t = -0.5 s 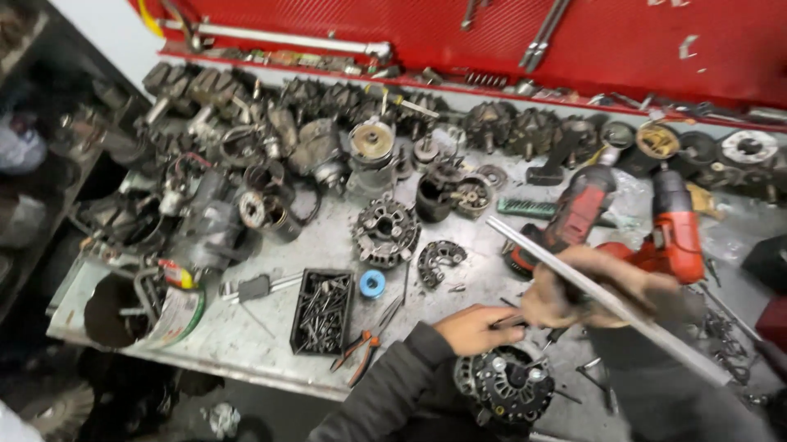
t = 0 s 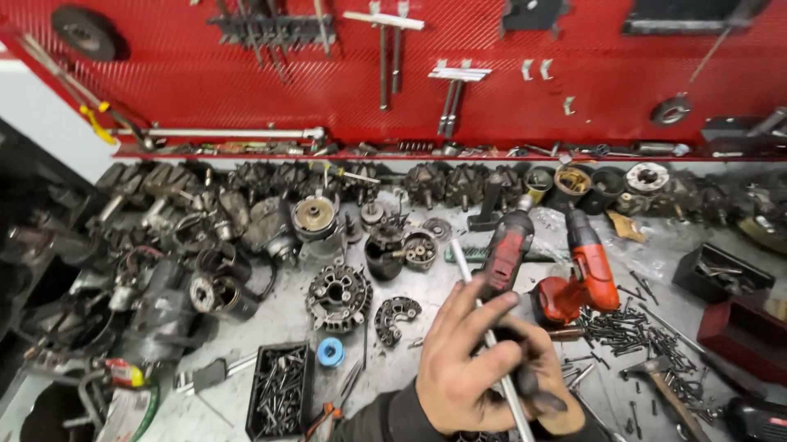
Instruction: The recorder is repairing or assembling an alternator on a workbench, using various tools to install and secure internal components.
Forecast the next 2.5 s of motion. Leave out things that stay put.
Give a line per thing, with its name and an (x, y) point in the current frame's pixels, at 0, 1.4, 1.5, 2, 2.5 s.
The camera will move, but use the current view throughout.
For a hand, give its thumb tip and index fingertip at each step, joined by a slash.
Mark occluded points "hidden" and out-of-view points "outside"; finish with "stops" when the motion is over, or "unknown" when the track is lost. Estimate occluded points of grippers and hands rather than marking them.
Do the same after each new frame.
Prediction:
silver T-handle socket wrench: (494, 346) (447, 351) (461, 351) (444, 319) (436, 351)
left hand: (548, 408)/(520, 352) (474, 342)/(489, 358) (467, 319)/(489, 353) (474, 315)/(443, 292) (478, 360)/(468, 362)
right hand: (485, 364)/(487, 305) (440, 359)/(430, 326) (443, 356)/(435, 323) (443, 363)/(434, 348) (433, 370)/(440, 365)

